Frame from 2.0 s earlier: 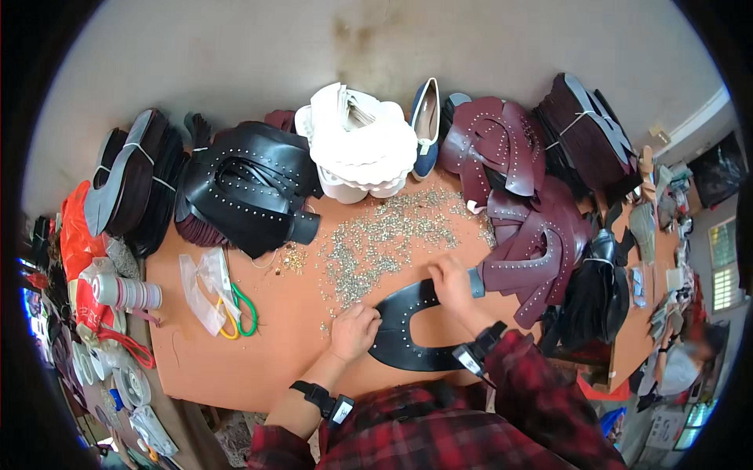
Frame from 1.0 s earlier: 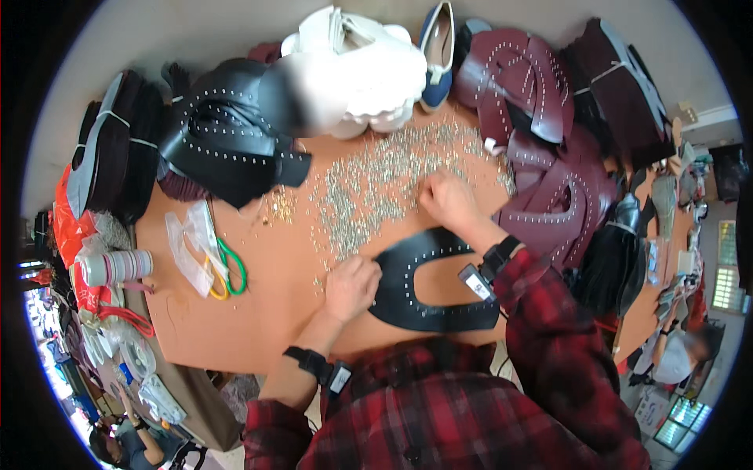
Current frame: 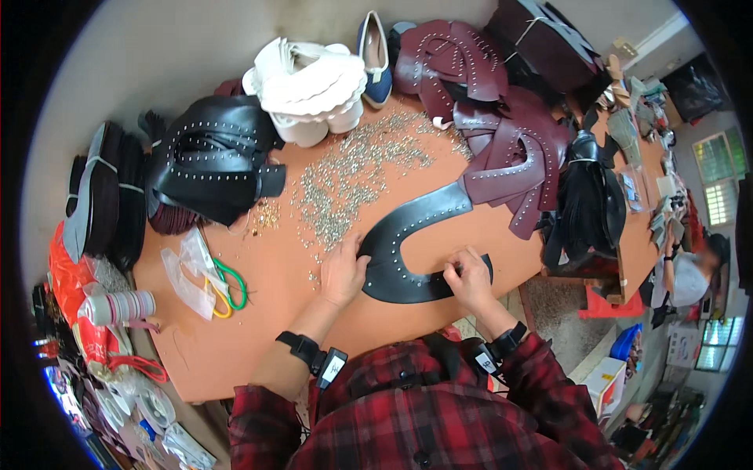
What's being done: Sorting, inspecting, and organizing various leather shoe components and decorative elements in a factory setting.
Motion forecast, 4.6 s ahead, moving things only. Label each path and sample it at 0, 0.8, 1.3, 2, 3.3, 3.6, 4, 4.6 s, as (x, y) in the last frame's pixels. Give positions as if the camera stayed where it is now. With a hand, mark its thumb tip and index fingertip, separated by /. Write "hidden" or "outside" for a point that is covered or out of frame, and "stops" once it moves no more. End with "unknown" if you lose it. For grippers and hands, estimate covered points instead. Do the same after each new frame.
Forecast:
black studded leather shoe upper: (384, 250) (409, 159) (459, 228) (436, 230) (416, 233) stops
left hand: (365, 255)/(363, 244) (357, 250)/(358, 198) (389, 239)/(395, 216) (380, 306)/(383, 288) (370, 279)/(370, 270) stops
right hand: (447, 266)/(451, 263) (450, 202)/(458, 196) (491, 252)/(488, 256) (491, 252)/(489, 252) (437, 240)/(439, 235) stops

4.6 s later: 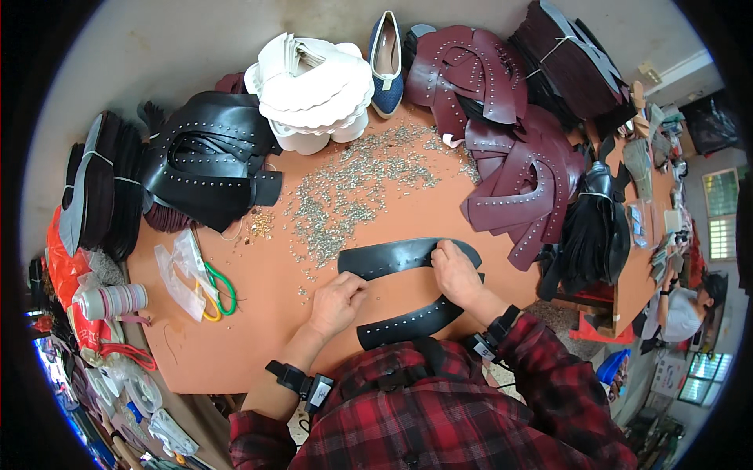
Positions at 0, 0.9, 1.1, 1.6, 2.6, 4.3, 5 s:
left hand: (362, 294)/(362, 288) (362, 295)/(362, 289) (358, 294)/(357, 288) (347, 296)/(347, 290) (347, 298)/(348, 291) (348, 295)/(347, 290) (373, 270)/(364, 245)
right hand: (434, 264)/(436, 258) (434, 262)/(443, 252) (428, 269)/(435, 257) (387, 297)/(390, 292) (435, 253)/(438, 249) (429, 260)/(437, 253) (424, 264)/(432, 256)

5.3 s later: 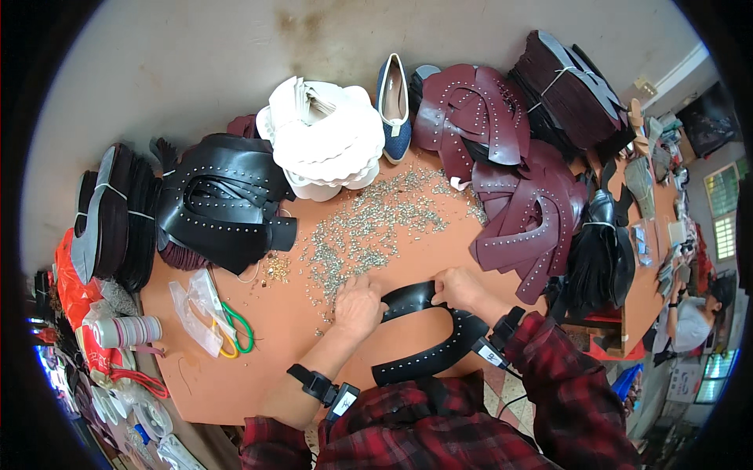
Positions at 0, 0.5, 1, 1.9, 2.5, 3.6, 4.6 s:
black studded leather shoe upper: (414, 296) (411, 302) (419, 301) (413, 302) (406, 304) stops
left hand: (384, 307)/(371, 293) (381, 318)/(376, 302) (369, 324)/(368, 311) stops
right hand: (433, 304)/(442, 296) (431, 303)/(438, 293) (433, 231)/(433, 227) (439, 295)/(440, 293) (427, 307)/(429, 304) (424, 305)/(428, 300) (423, 311)/(430, 304)

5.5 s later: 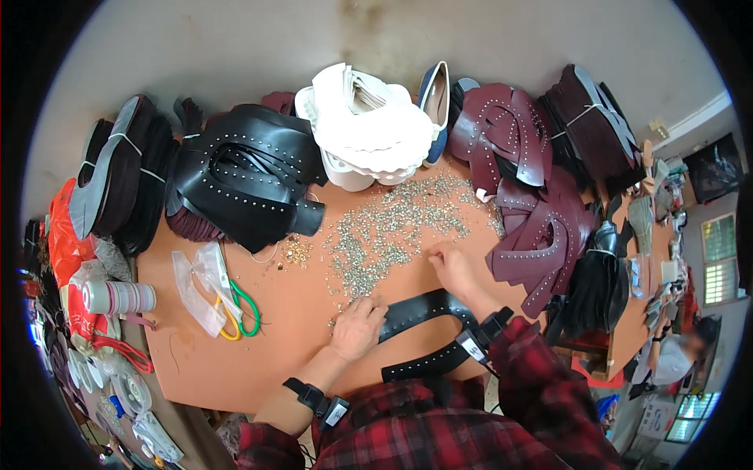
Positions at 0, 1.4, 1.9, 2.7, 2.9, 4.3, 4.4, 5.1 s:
right hand: (433, 258)/(433, 254) (433, 314)/(434, 308) (431, 314)/(434, 311) (426, 315)/(433, 312) (429, 316)/(435, 312) (430, 316)/(435, 311) (429, 314)/(436, 309) (433, 319)/(434, 310)

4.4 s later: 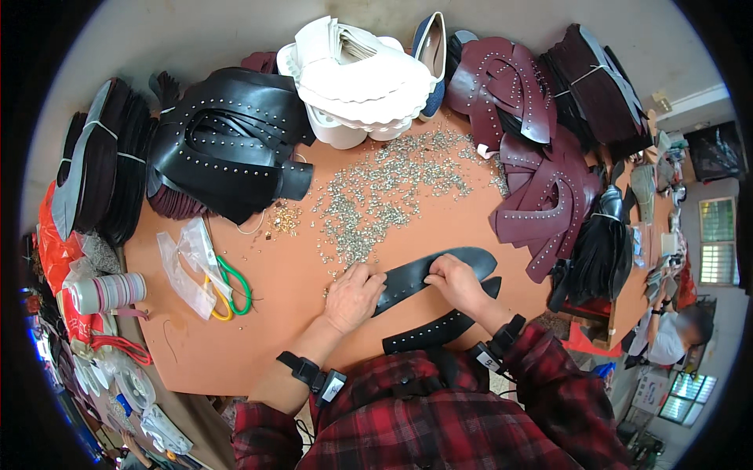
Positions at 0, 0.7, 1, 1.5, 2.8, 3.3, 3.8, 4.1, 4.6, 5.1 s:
right hand: (429, 280)/(437, 274) (434, 284)/(435, 275) (429, 262)/(433, 256) (428, 206)/(429, 201) (430, 256)/(432, 251) (424, 283)/(425, 278) (420, 286)/(424, 279) (421, 285)/(427, 278) (422, 284)/(428, 277) (412, 261)/(415, 254)

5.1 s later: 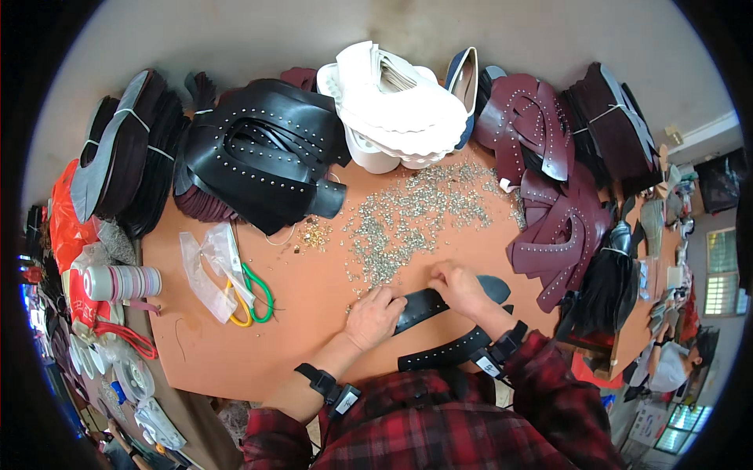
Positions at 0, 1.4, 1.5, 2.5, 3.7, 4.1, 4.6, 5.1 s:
right hand: (431, 286)/(434, 279) (418, 229)/(419, 224) (421, 230)/(422, 225) (418, 230)/(413, 225) (450, 296)/(450, 291) (436, 311)/(436, 307) stops

